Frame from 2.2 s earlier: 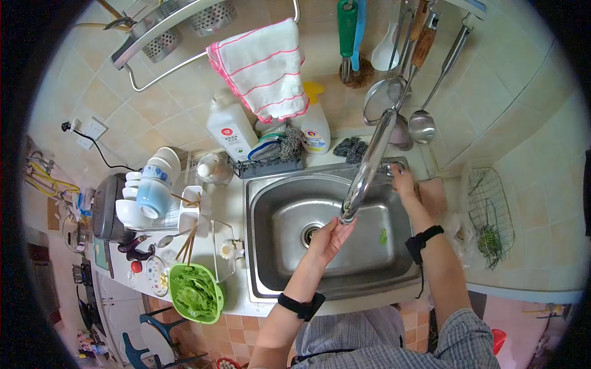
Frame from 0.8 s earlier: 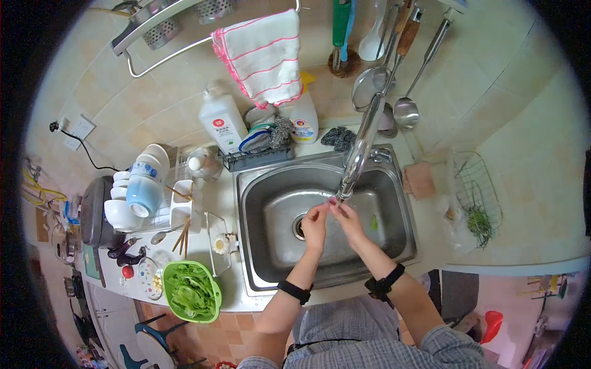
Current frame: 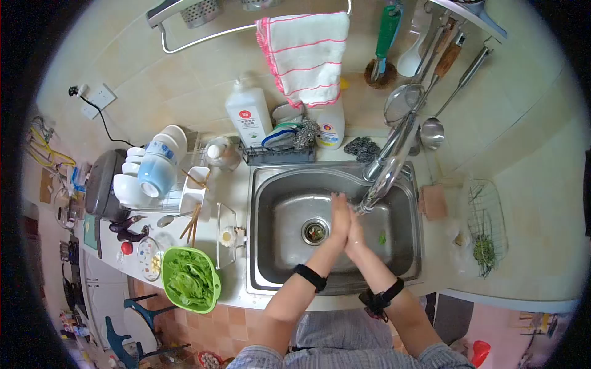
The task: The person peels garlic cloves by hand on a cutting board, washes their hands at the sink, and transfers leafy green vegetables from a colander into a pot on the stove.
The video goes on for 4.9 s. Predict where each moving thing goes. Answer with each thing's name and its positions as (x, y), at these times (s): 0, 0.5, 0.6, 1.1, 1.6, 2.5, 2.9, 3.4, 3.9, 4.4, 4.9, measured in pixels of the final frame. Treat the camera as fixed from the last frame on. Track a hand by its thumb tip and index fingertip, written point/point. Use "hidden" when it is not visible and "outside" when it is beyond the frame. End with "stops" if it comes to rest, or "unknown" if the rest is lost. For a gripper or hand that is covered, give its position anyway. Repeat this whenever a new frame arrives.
left hand: (343, 201)/(342, 200) (340, 201)/(352, 209) (340, 206)/(348, 214) (335, 199)/(350, 201) (327, 201)/(344, 205) (360, 218)/(356, 214) (352, 229)/(341, 208) (341, 218)/(339, 212) (341, 223)/(344, 221) (340, 226)/(342, 217) (338, 212)/(345, 213)
right hand: (353, 206)/(343, 205) (357, 207)/(352, 212) (350, 207)/(347, 216) (342, 207)/(337, 208) (344, 213)/(340, 206) (359, 208)/(357, 214) (354, 200)/(352, 213) (359, 208)/(350, 214) (366, 211)/(355, 221) (357, 237)/(354, 227) (367, 242)/(354, 227)

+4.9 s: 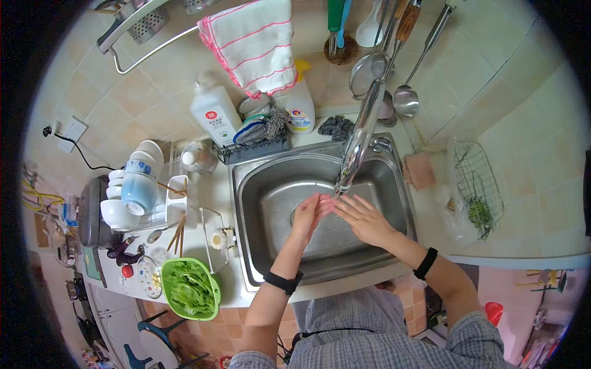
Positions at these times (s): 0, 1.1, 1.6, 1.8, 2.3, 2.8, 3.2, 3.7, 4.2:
left hand: (319, 196)/(327, 195) (335, 199)/(339, 197) (321, 206)/(331, 199) (322, 203)/(326, 199) (329, 202)/(336, 198) (308, 236)/(309, 233) (290, 249)/(290, 240) (170, 311)/(170, 309) (169, 301)/(169, 299)
right hand: (354, 222)/(337, 208) (347, 200)/(341, 196) (353, 208)/(350, 195) (344, 198)/(339, 200) (384, 155)/(389, 152) (376, 178)/(366, 176) (343, 212)/(337, 210) (263, 276)/(263, 273) (212, 290)/(224, 291)

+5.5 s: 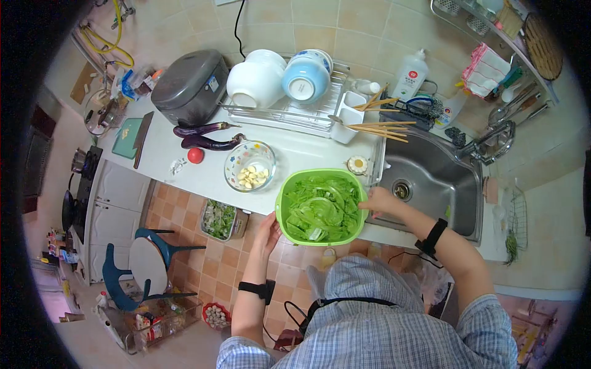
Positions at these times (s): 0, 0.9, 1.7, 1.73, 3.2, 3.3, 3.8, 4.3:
light green colander: (322, 207) (332, 204) (469, 210) (472, 211) (477, 206) (474, 205) (429, 208) (341, 214)
bright green plastic basin: (319, 209) (317, 216) (416, 225) (429, 220) (444, 202) (417, 210) (315, 218) (309, 216)
left hand: (275, 211)/(282, 211) (270, 209)/(281, 214) (381, 230)/(380, 221) (396, 227)/(397, 219) (410, 220)/(407, 212) (375, 237)/(369, 223) (281, 236)/(278, 229) (277, 214)/(282, 218)
right hand: (360, 207)/(370, 209) (378, 203)/(376, 199) (488, 236)/(485, 235) (489, 237)/(486, 236) (498, 226)/(498, 231) (495, 228)/(496, 232) (468, 231)/(463, 228) (389, 223)/(385, 220)

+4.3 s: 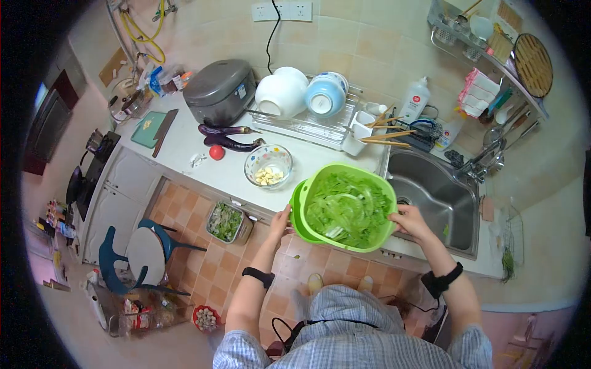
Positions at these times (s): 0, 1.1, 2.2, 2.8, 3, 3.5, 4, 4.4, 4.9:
light green colander: (348, 208) (314, 222) (105, 232) (95, 181) (96, 178) (82, 192) (80, 195) (77, 190) (75, 173)
left hand: (291, 206)/(293, 213) (283, 229)/(283, 233) (99, 258)/(105, 258) (86, 200)/(91, 201) (88, 195)/(92, 196) (76, 204)/(79, 205) (74, 205)/(76, 205) (69, 201)/(71, 202) (68, 184)/(69, 185)
right hand: (390, 215)/(387, 214) (370, 205)/(366, 201) (174, 205)/(178, 207) (137, 167)/(140, 169) (119, 160)/(122, 164) (100, 163)/(102, 165) (94, 168)/(93, 168) (96, 171)/(98, 169) (89, 162)/(93, 162)

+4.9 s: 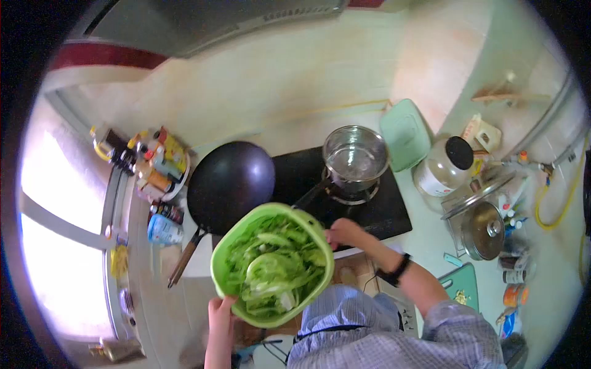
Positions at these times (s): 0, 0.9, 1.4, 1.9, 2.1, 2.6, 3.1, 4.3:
light green colander: (272, 265) (348, 256) (361, 252) (360, 246) (357, 245) (358, 246) (357, 251) (356, 246)
handful of lettuce leaves: hidden (362, 245) (364, 245) (360, 246) (373, 235) (391, 185) (366, 142) (348, 158)
left hand: (233, 295)/(237, 301) (306, 263)/(307, 267) (319, 261)/(317, 266) (321, 254)/(320, 260) (318, 252)/(317, 258) (319, 254)/(318, 259) (316, 263)/(315, 265) (317, 257)/(317, 262)
right hand: (323, 231)/(332, 240) (368, 243)/(365, 230) (372, 260)/(376, 220) (366, 257)/(368, 219) (378, 244)/(381, 210) (394, 181)/(382, 170) (359, 137)/(363, 133) (347, 242)/(341, 215)

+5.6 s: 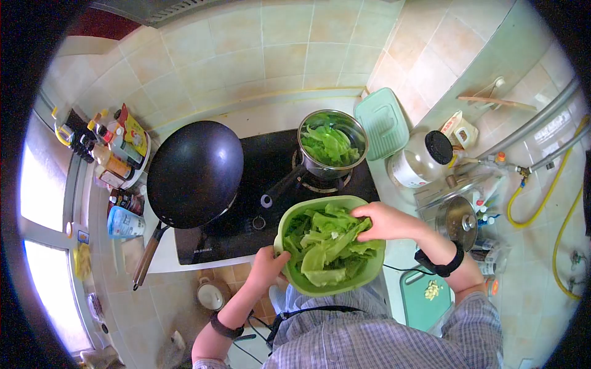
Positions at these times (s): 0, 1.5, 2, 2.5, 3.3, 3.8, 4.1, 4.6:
handful of lettuce leaves: (336, 235) (332, 133) (328, 145) (328, 145) (328, 145) (328, 145) (328, 145) hidden
handful of lettuce leaves: hidden hidden hidden (330, 241) (343, 249) (339, 241) (362, 167) (329, 143)
right hand: (361, 239)/(353, 221) (339, 137)/(343, 129) (325, 238)/(331, 201) (338, 251)/(325, 226) (356, 256)/(352, 237) (359, 251)/(350, 230) (368, 184)/(370, 171) (340, 148)/(347, 124)

